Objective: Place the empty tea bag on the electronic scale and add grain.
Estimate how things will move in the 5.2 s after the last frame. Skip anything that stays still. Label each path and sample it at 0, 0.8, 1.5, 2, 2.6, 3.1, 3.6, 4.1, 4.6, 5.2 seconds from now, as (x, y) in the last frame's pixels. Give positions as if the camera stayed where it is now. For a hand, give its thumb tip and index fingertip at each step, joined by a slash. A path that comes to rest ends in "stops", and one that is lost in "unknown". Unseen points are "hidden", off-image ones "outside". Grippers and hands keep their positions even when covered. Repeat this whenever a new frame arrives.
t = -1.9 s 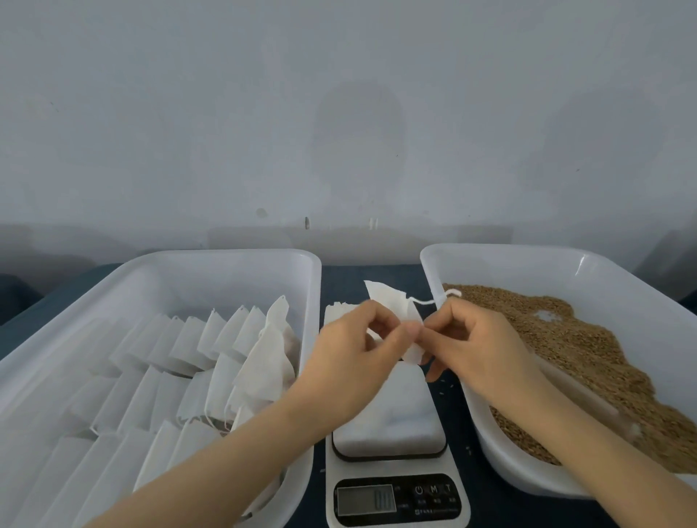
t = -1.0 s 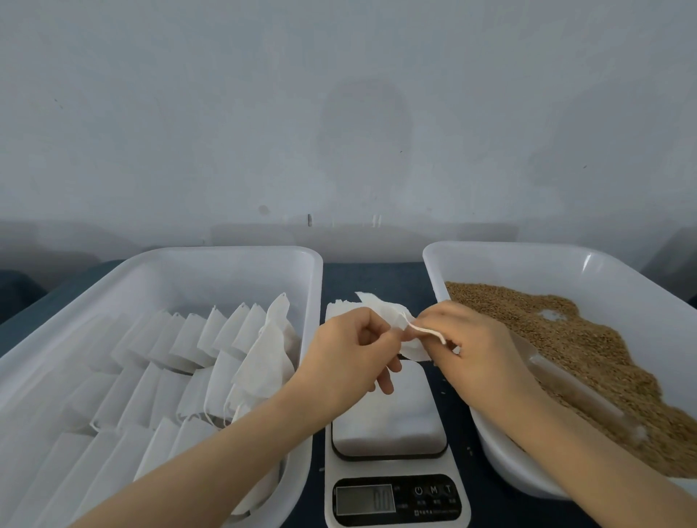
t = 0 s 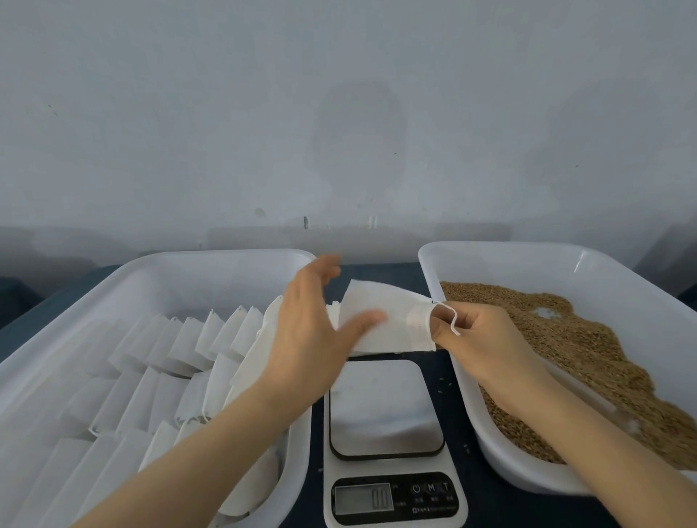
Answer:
white drawstring tea bag: (388, 319) (392, 358) (383, 367) (379, 368) (380, 368) (378, 366) (380, 367) (382, 365) (377, 355) (375, 378)
clear plastic scoop: (553, 372) (553, 372) (531, 359) (564, 343) (540, 352) (517, 355) (513, 351) (516, 299) (492, 290) (478, 303)
left hand: (380, 304)/(342, 258) (409, 375)/(397, 339) (417, 369)/(390, 336) (414, 367)/(388, 326) (413, 368)/(389, 329) (413, 368)/(387, 322) (413, 370)/(386, 326) (413, 372)/(385, 328) (404, 349)/(376, 319) (417, 374)/(382, 336)
right hand: (413, 312)/(406, 328) (416, 303)/(393, 333) (537, 353)/(544, 364) (563, 347)/(582, 328) (536, 362)/(546, 357) (491, 357)/(505, 363) (473, 344)/(496, 359) (505, 304)/(510, 292) (505, 295)/(482, 277) (507, 322)/(468, 293)

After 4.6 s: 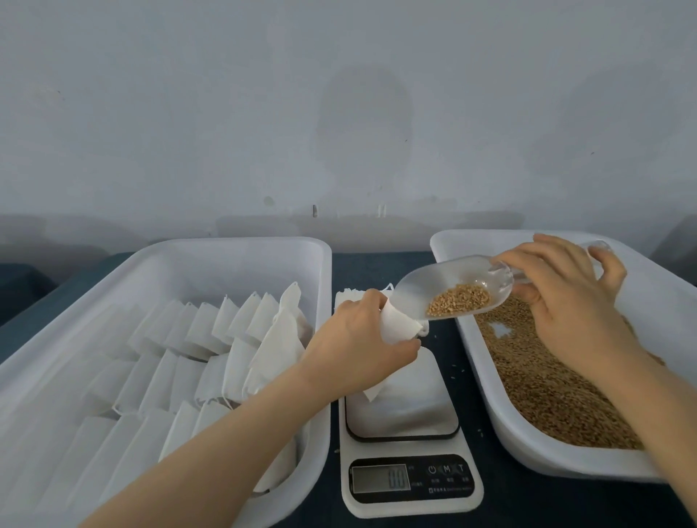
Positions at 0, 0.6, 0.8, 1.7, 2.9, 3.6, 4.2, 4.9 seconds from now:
white drawstring tea bag: (392, 340) (390, 363) (391, 364) (403, 357) (400, 365) stops
clear plastic scoop: (510, 275) (494, 289) (492, 293) (504, 234) (550, 303) (539, 342) (540, 340) (564, 307)
left hand: (420, 334)/(391, 304) (432, 358)/(396, 322) (434, 359)/(398, 322) (455, 343)/(426, 309) (432, 346)/(414, 324) (429, 347)/(414, 323) (429, 350)/(415, 331) (429, 348)/(416, 313)
right hand: (522, 281)/(498, 263) (523, 308)/(484, 279) (523, 312)/(481, 283) (568, 236)/(506, 230) (525, 304)/(548, 300) (518, 340)/(544, 329) (501, 329)/(527, 346) (539, 305)/(558, 305)

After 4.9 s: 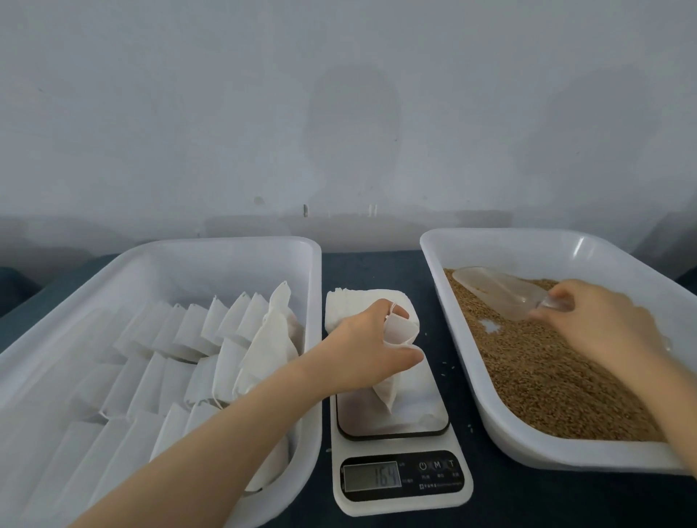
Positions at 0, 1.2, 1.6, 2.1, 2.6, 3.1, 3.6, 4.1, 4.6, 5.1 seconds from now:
clear plastic scoop: (550, 304) (511, 285) (497, 278) (485, 260) (482, 241) (501, 277) (547, 298) (551, 311) (532, 322) (536, 316)
right hand: (526, 302)/(545, 302) (503, 300)/(489, 270) (483, 288)/(468, 262) (494, 284)/(475, 260) (496, 238)/(487, 219) (497, 279)/(520, 279) (546, 299)/(546, 301) (561, 309)/(550, 306) (530, 315)/(530, 309) (525, 317)/(530, 304)

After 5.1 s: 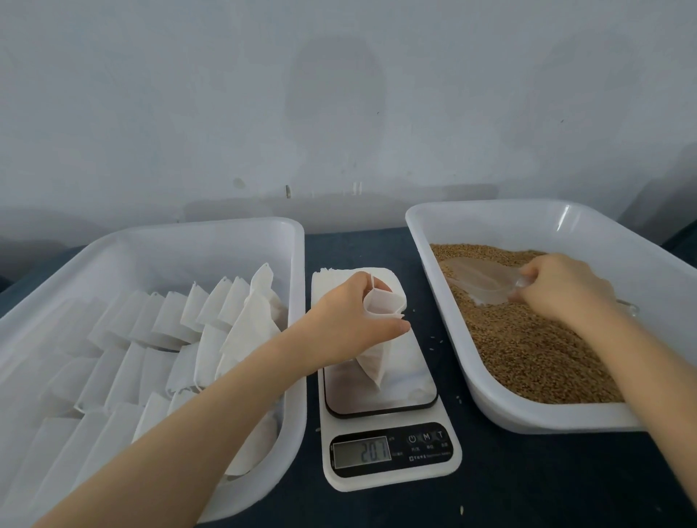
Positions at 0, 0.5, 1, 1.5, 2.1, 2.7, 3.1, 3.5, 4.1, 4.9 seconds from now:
white drawstring tea bag: (377, 343) (378, 346) (378, 349) (376, 349) (376, 342) (374, 342) (369, 341) (380, 329) (381, 305) (377, 322)
clear plastic scoop: (523, 285) (536, 261) (499, 254) (459, 224) (552, 278) (527, 315) (534, 313) stops
left hand: (409, 316)/(390, 291) (405, 320)/(388, 294) (406, 323)/(388, 301) (409, 318)/(387, 298) (408, 313)/(383, 298) (408, 311)/(385, 296) (404, 290)/(386, 292) (371, 312)/(381, 288) (353, 272)/(349, 277) (343, 303)/(354, 316)
right hand: (512, 287)/(517, 274) (521, 271)/(527, 256) (489, 276)/(477, 247) (452, 236)/(428, 217) (532, 293)/(549, 294) (482, 283)/(487, 261) (377, 325)/(377, 313) (393, 298)/(384, 301) (395, 290)/(391, 275) (395, 300)/(400, 306)

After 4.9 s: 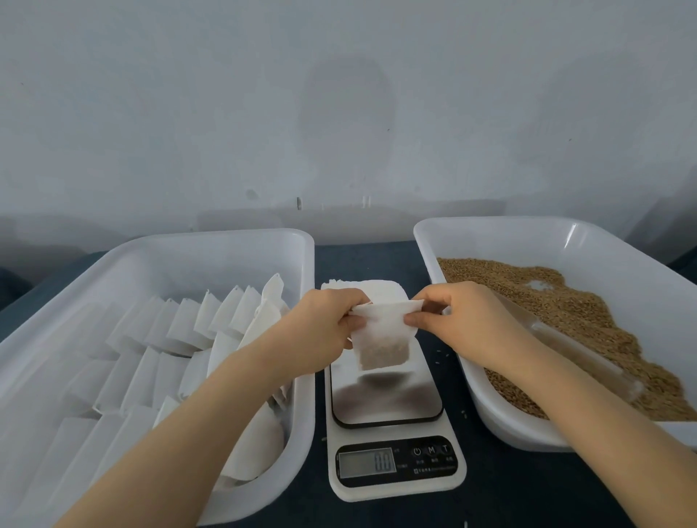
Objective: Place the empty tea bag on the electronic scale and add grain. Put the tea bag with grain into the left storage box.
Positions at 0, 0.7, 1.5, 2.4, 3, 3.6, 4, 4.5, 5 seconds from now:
white drawstring tea bag: (384, 334) (384, 341) (384, 339) (384, 339) (383, 339) (384, 339) (383, 339) (387, 336) (323, 269)
left hand: (351, 315)/(362, 328) (356, 318)/(368, 323) (370, 326)/(370, 315) (368, 326)/(368, 319) (369, 325)/(368, 322) (369, 326)/(366, 321) (371, 327)/(365, 323) (383, 326)/(352, 332) (302, 257)/(293, 266)
right hand: (402, 313)/(407, 319) (403, 322)/(408, 330) (399, 317)/(400, 319) (402, 315)/(403, 320) (402, 315)/(403, 319) (402, 315)/(405, 322) (400, 314)/(405, 322) (390, 306)/(386, 306) (406, 294)/(392, 288)

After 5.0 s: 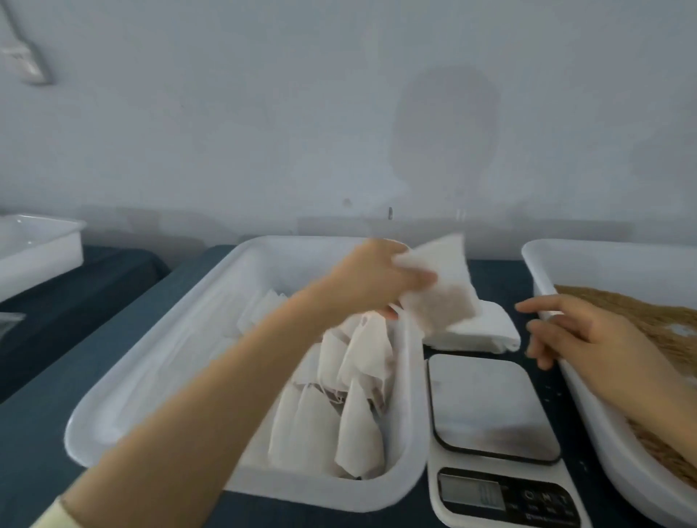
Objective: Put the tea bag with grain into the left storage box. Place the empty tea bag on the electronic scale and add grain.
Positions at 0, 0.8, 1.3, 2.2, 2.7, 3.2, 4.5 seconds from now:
white drawstring tea bag: (438, 285) (252, 290) hidden hidden hidden hidden hidden
white drawstring tea bag: hidden hidden hidden (484, 315) (473, 302) (457, 281) (523, 346)
left hand: (418, 271)/(407, 279) (239, 277)/(245, 282) (222, 281)/(229, 268) (448, 317)/(454, 323) (446, 284)/(448, 281) (447, 262)/(443, 261) (499, 326)/(498, 331)
right hand: (526, 322)/(512, 314) (512, 317)/(492, 306) (508, 324)/(495, 317) (519, 329)/(501, 333) (528, 318)/(511, 323) (520, 329)/(499, 331) (518, 301)/(537, 293)

